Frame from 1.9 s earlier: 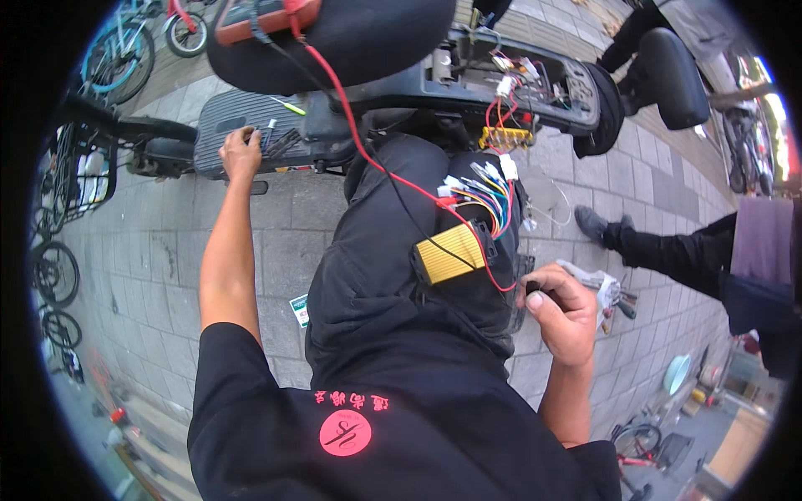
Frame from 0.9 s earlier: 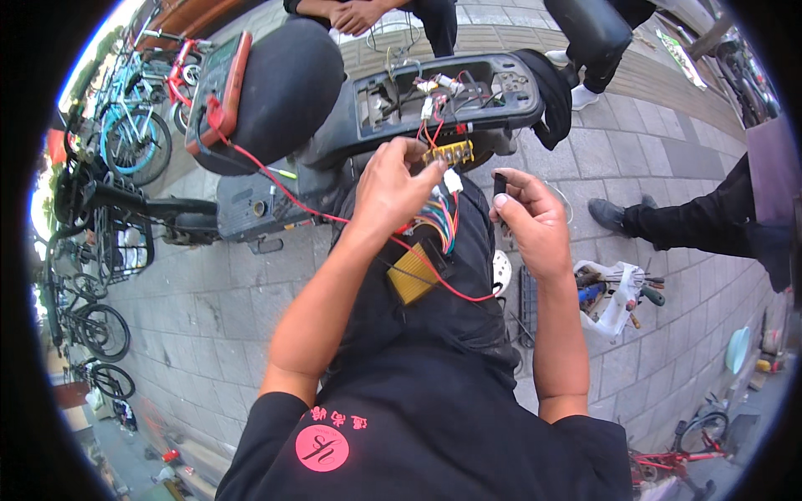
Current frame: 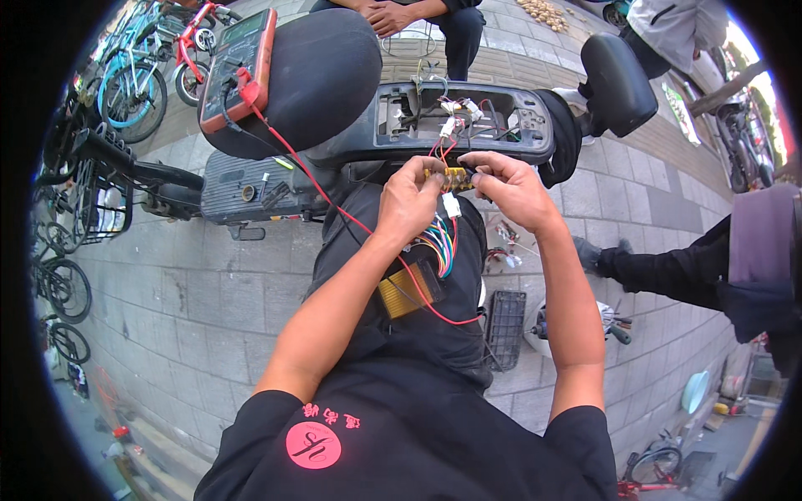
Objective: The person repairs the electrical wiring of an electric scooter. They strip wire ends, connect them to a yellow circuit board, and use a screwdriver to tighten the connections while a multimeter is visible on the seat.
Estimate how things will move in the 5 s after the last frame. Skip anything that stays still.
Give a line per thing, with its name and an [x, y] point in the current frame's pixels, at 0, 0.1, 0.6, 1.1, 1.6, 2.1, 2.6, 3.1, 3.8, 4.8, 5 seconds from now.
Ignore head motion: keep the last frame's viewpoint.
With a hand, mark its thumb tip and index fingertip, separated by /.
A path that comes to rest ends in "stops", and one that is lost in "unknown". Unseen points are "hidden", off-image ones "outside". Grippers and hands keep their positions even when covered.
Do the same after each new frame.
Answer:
left hand: [439, 175]/[439, 171] [440, 176]/[442, 169] [446, 177]/[461, 169] [446, 175]/[460, 168] [446, 174]/[459, 166] [445, 186]/[452, 179] [460, 189]/[455, 181] [463, 189]/[454, 186] [468, 189]/[454, 186] [449, 187]/[450, 181] [441, 185]/[446, 177]
right hand: [476, 179]/[460, 159] [477, 181]/[460, 157] [475, 192]/[462, 163] [469, 191]/[467, 172] [463, 186]/[467, 182] [469, 188]/[472, 186] [477, 196]/[472, 187] [478, 190]/[473, 180] [472, 178]/[467, 169] [467, 194]/[468, 185] [462, 190]/[462, 187]

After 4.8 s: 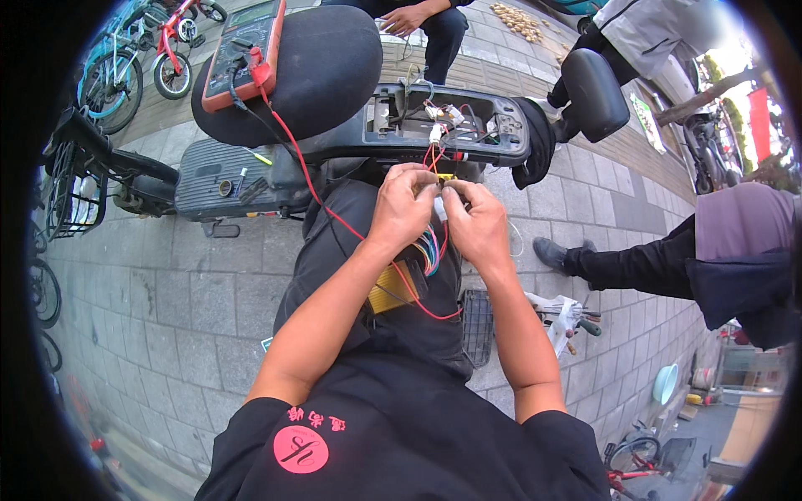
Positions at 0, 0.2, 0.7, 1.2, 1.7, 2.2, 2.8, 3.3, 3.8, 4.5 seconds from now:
left hand: [432, 187]/[432, 181] [423, 184]/[427, 177] [421, 184]/[426, 175] [428, 185]/[431, 174] [428, 185]/[434, 175] [427, 186]/[438, 178] [450, 197]/[446, 186] [459, 190]/[445, 187] [447, 189]/[436, 187] [433, 181]/[429, 182]
right hand: [450, 193]/[450, 185] [444, 189]/[443, 187] [436, 181]/[430, 183] [435, 185]/[448, 189] [456, 188]/[454, 187] [462, 189]/[461, 187] [468, 189]/[463, 186] [469, 185]/[465, 180] [478, 191]/[475, 177] [474, 164]/[480, 143]

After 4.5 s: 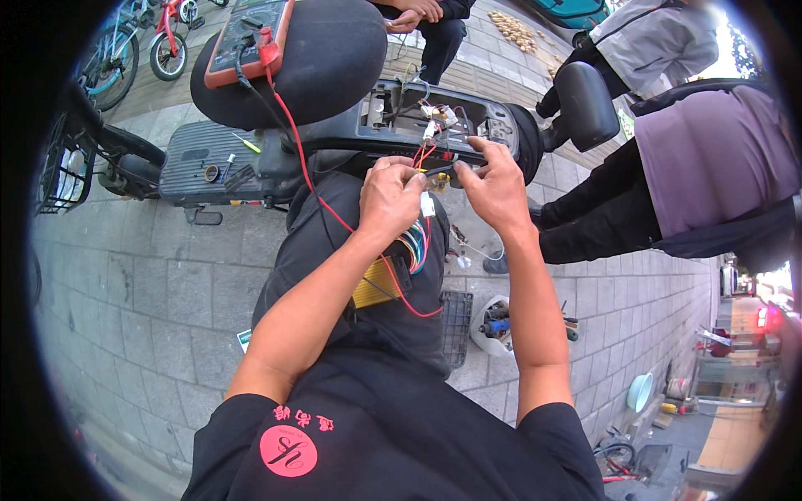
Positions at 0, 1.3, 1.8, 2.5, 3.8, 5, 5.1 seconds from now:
yellow terminal block with wires: [432, 179] [428, 183] [425, 181] [415, 178] [422, 174] [430, 171] [430, 172]
short strip of black tape: [440, 169] [428, 181] hidden hidden hidden hidden hidden
left hand: [422, 179]/[417, 180] [414, 184]/[417, 177] [422, 174]/[428, 183] [414, 180]/[417, 181] [426, 184]/[435, 162] [428, 176]/[425, 166] [427, 175]/[425, 165]
right hand: [464, 164]/[471, 145] [435, 183]/[427, 183] [435, 182]/[424, 179] [432, 184]/[421, 181] [440, 175]/[428, 174] stops

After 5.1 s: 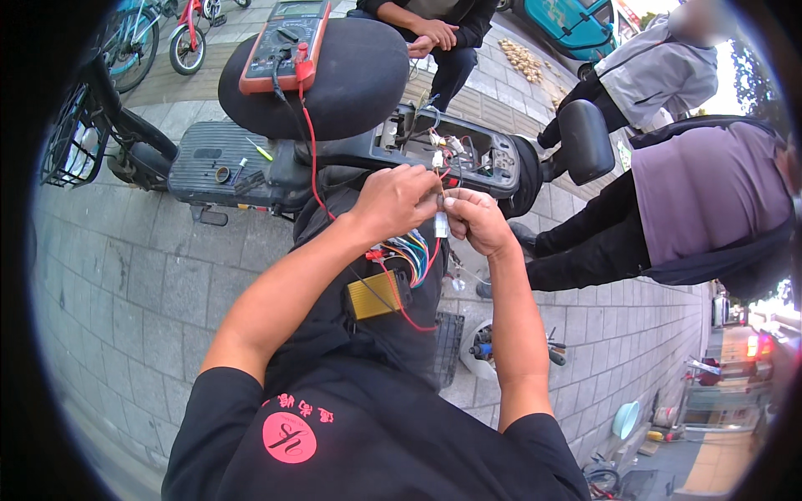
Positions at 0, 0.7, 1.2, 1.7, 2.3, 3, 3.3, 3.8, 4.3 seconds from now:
left hand: [433, 200]/[431, 190] [430, 190]/[426, 178] [434, 197]/[439, 201] [430, 199]/[442, 195] [421, 195]/[442, 186] [418, 197]/[415, 186] [433, 208]/[423, 191] [435, 211]/[428, 199] [430, 207]/[439, 201]
right hand: [446, 201]/[436, 201] [430, 200]/[442, 199] [456, 195]/[448, 201] [449, 200]/[443, 209] [444, 199]/[445, 195] [451, 194]/[450, 204] [448, 196]/[445, 202] [449, 201]/[449, 212] [444, 207]/[438, 205]

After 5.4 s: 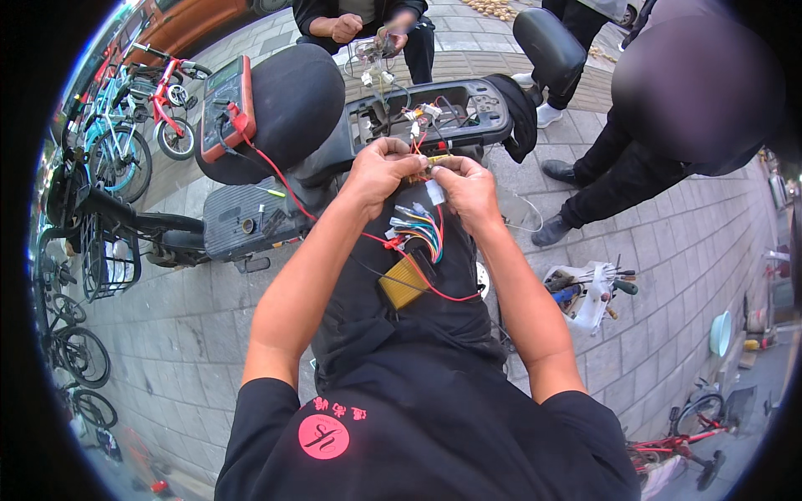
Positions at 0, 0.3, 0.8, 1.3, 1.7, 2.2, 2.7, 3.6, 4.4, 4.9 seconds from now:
left hand: [424, 161]/[412, 152] [425, 158]/[412, 148] [425, 159]/[417, 149] [419, 174]/[418, 158] [412, 162]/[410, 152] [416, 161]/[407, 148] [417, 158]/[407, 143] [417, 163]/[423, 143] [412, 163]/[417, 173] [407, 162]/[416, 165]
right hand: [433, 164]/[431, 164] [432, 175]/[434, 167] [425, 183]/[423, 174] [424, 180]/[431, 170] [426, 177]/[423, 168] [422, 171]/[417, 174] [423, 175]/[427, 166] [422, 172]/[427, 168] [433, 168]/[435, 168] [434, 181]/[441, 169]

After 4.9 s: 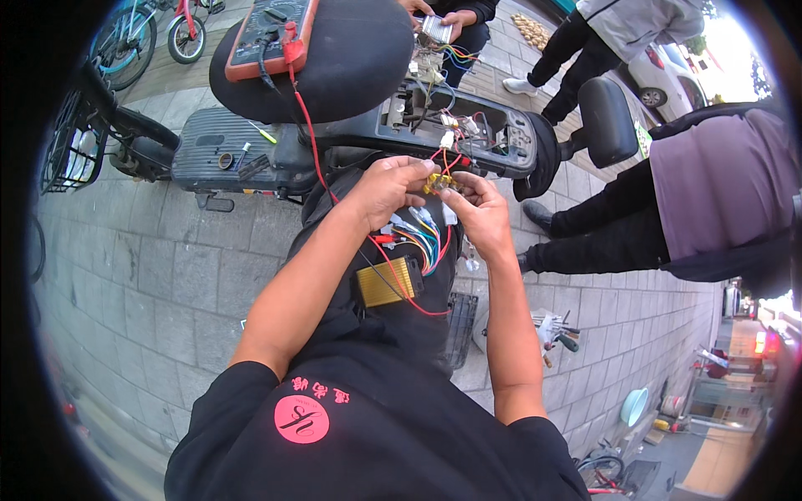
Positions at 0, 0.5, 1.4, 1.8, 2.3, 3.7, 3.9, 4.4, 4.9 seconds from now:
black electrical tape roll: [226, 160] [226, 160] [226, 160] [226, 160] [226, 160] [423, 253] [434, 221] [443, 227] [427, 207]
left hand: [427, 164]/[433, 169] [419, 161]/[426, 165] [432, 188]/[436, 186] [433, 183]/[432, 182] [431, 185]/[434, 171] [403, 277]/[405, 267] [423, 242]/[425, 233] [425, 249]/[435, 238] [416, 229]/[411, 209]
right hand: [443, 192]/[452, 181] [440, 186]/[446, 181] [444, 184]/[444, 179] [438, 189]/[443, 185] [453, 182]/[451, 182] [439, 191]/[442, 189] [460, 195]/[463, 184] [456, 241]/[461, 224] [469, 249]/[478, 244]

